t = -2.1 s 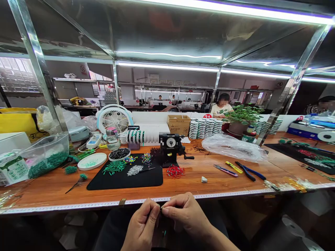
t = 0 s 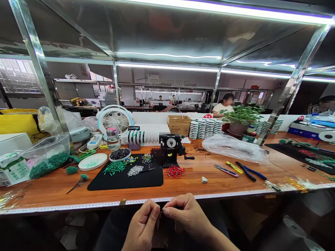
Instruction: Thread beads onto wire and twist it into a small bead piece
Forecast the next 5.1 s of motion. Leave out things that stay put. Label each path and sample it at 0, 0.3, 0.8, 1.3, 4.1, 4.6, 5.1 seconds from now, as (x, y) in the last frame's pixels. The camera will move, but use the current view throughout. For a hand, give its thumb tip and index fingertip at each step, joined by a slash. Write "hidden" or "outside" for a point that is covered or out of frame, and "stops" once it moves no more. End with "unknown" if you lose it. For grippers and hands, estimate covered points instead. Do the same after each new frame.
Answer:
thin dark wire piece with green beads: (161, 210) (160, 209) (161, 217) (161, 209) hidden hidden (156, 196)
blue-handled pliers: (248, 171) (248, 171) (248, 171) (248, 171) (248, 171) (245, 164) (224, 179)
left hand: (159, 207)/(158, 222) (156, 207)/(154, 220) (161, 210)/(158, 229) (159, 197)/(154, 209) unknown
right hand: (162, 210)/(162, 217) (164, 209)/(163, 215) (176, 207)/(172, 190) (169, 227)/(170, 233) (206, 196)/(206, 184) (247, 167)/(252, 165) (222, 184)/(231, 193)

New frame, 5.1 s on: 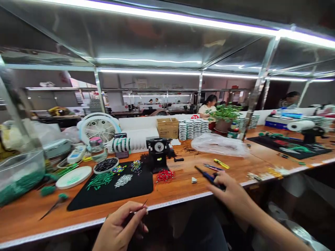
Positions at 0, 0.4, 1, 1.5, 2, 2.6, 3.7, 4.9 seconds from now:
thin dark wire piece with green beads: (142, 207) (138, 212) (132, 213) (142, 216) (145, 229) (130, 223) (132, 221) (132, 224)
blue-handled pliers: (210, 178) (167, 226) (161, 237) (156, 213) (160, 212) (160, 217) (154, 236) (153, 241)
left hand: (145, 209)/(147, 214) (141, 211)/(144, 212) (136, 209)/(140, 211) (148, 217)/(151, 218) (146, 227)/(144, 240) (136, 221)/(139, 222) (137, 221)/(141, 221) (135, 223)/(131, 245)
right hand: (209, 184)/(217, 191) (171, 240)/(183, 246) (161, 246)/outside (149, 228)/(146, 233) (154, 229)/(156, 237) (158, 228)/(156, 242) (157, 245)/outside outside

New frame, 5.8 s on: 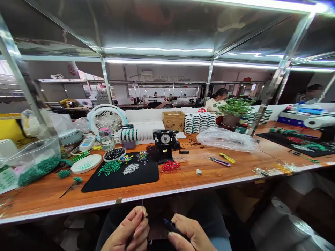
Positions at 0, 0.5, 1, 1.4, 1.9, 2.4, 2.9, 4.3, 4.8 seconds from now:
thin dark wire piece with green beads: (142, 210) (166, 187) (183, 170) (185, 156) (193, 154) (193, 156) (193, 153) (198, 156) (197, 155)
blue-handled pliers: (170, 225) (190, 196) (244, 159) stops
yellow utility knife: (227, 158) (227, 158) (227, 158) (227, 158) (227, 158) (227, 158) (222, 152) (203, 153) (201, 153)
pink and blue cutter: (219, 161) (219, 161) (219, 161) (210, 151) (198, 165) (207, 164) (214, 162) stops
right hand: (169, 237)/(179, 245) (196, 199)/(203, 208) (228, 153)/(232, 154) (214, 155)/(209, 156) (200, 154)/(196, 165) (207, 153)/(205, 158) (220, 153)/(222, 151) (203, 150)/(200, 156) (202, 150)/(200, 156)

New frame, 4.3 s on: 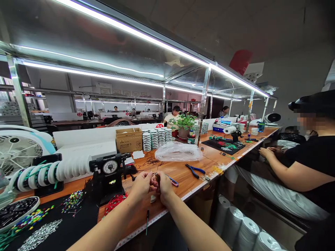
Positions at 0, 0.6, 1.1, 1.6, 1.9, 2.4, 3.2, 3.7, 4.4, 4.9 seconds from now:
thin dark wire piece with green beads: (151, 183) (151, 182) (151, 182) (151, 181) (147, 185) (119, 199) outside outside outside outside
yellow utility knife: (157, 177) (156, 177) (157, 177) (167, 170) (171, 166) (182, 176) stops
left hand: (154, 172)/(153, 177) (153, 173)/(152, 178) (153, 173)/(153, 178) (153, 172)/(152, 178) (153, 174)/(150, 181) (121, 197)/(120, 210) outside outside (80, 246)/(91, 244) outside

